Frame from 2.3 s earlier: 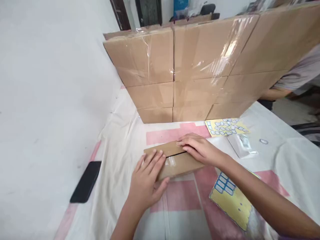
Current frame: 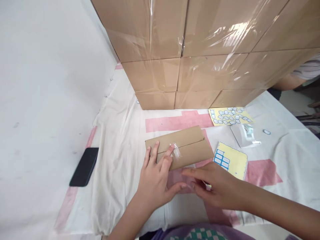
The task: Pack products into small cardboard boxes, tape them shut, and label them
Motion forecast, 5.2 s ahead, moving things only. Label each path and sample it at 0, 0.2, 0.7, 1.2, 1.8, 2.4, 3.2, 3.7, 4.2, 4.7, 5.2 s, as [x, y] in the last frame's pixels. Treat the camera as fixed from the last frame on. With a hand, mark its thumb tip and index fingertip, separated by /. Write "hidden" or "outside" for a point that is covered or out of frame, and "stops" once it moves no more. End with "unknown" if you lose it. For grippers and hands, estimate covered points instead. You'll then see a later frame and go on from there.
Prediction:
yellow label sheet: [230, 164] [230, 164] [230, 164] [230, 164] [230, 164] [230, 164] [248, 167] [263, 172] [263, 180] [264, 190] [258, 189]
left hand: [185, 183]/[173, 160] [184, 180]/[174, 159] [190, 188]/[174, 155] [189, 186]/[172, 161] [178, 166]/[177, 147] [229, 188]/[234, 187] [225, 176]/[222, 156] [227, 174]/[211, 152] [229, 170]/[226, 164] [227, 171]/[225, 175] [220, 170]/[214, 165]
right hand: [195, 184]/[185, 185] [196, 196]/[186, 185] [190, 147]/[183, 150] [187, 151]/[178, 151] [207, 155]/[201, 155] [225, 156]/[222, 144] [222, 153]/[219, 148] [235, 163]/[226, 157] [232, 169]/[231, 169] [233, 172]/[234, 173] [233, 170]/[234, 173]

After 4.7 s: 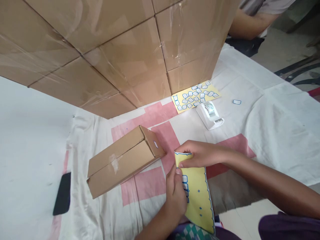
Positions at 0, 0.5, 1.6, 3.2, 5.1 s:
small cardboard box: [123, 160] [123, 160] [123, 160] [124, 150] [111, 176]
yellow label sheet: [195, 190] [195, 188] [191, 180] [190, 156] [190, 156]
small blue-edged label: hidden hidden [174, 164] [102, 171] hidden
left hand: [179, 167]/[187, 167] [176, 165]/[178, 158] [175, 167]/[178, 172] [104, 179]/[102, 175] [119, 193]/[103, 176]
right hand: [180, 168]/[186, 167] [183, 165]/[186, 167] [187, 162]/[181, 165] [148, 145]/[147, 126] [147, 179]/[154, 126]

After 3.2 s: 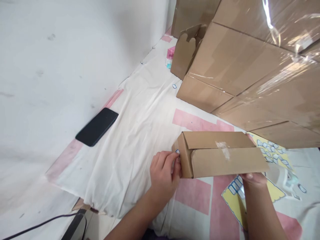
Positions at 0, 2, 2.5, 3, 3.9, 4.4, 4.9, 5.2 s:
small cardboard box: [220, 155] [240, 187] outside outside hidden hidden hidden hidden
small cardboard box: [187, 52] [187, 52] [187, 52] [187, 52] [179, 33] [149, 42] [207, 194] [243, 213]
pink wet wipes pack: [170, 57] hidden hidden hidden [159, 46] [172, 77] [199, 140] [226, 150]
left hand: [174, 160]/[179, 157] [184, 187]/[182, 160] unknown
right hand: [231, 167]/[226, 143] [307, 235]/[292, 173] outside outside [173, 44]/[186, 40] [148, 78]/[151, 70] [202, 239]/[205, 228] outside

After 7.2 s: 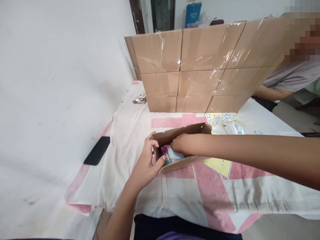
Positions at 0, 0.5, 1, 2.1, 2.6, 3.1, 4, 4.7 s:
small cardboard box: [181, 150] [178, 147] [184, 152] [185, 139] [169, 143] [159, 146] stops
pink wet wipes pack: [171, 155] [178, 147] [184, 139] stops
left hand: [162, 155]/[158, 149] [162, 154]/[161, 145] [160, 182]/[157, 149] [182, 159]/[186, 140] unknown

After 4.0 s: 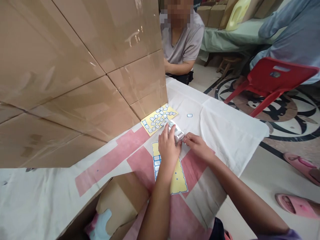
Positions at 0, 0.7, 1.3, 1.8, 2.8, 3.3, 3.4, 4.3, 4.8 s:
small cardboard box: [110, 212] [110, 212] [115, 199] [111, 210] [116, 219] [113, 223] [113, 222] [107, 226] [104, 229]
strip of clear tape: hidden [195, 156] outside outside outside outside outside outside [85, 234]
left hand: [179, 140]/[175, 126] [191, 185]/[196, 168] outside/[75, 225] outside/[75, 230] outside/[66, 220] outside/[77, 222] outside/[79, 222] outside/[83, 221] outside/[85, 219]
right hand: [183, 138]/[189, 143] [196, 151]/[197, 159] outside outside outside outside outside outside outside/[97, 232]

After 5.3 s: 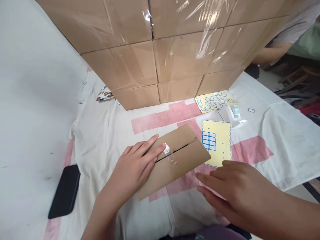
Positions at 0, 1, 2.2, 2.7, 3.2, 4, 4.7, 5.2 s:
small cardboard box: [171, 159] [172, 159] [172, 159] [172, 159] [172, 159] [172, 159] [172, 159] [174, 151]
yellow label sheet: [217, 143] [236, 161] [250, 155] [258, 155] [256, 152] [256, 145] [239, 136] [239, 136]
small blue-edged label: hidden hidden hidden hidden hidden [232, 152] [225, 164] hidden
left hand: [153, 158]/[165, 147] [230, 168]/[212, 143] [243, 160]/[241, 150] [239, 158]/[243, 153] [235, 157]/[240, 157] [233, 153]/[237, 155] [226, 169]/[229, 177] [193, 168]/[183, 139]
right hand: [199, 183]/[196, 181] [226, 134]/[228, 140] [244, 151]/[244, 148] [252, 154]/[251, 150] [248, 150]/[249, 148] [254, 147]/[249, 142] [237, 148]/[234, 140] [216, 145]/[217, 149]

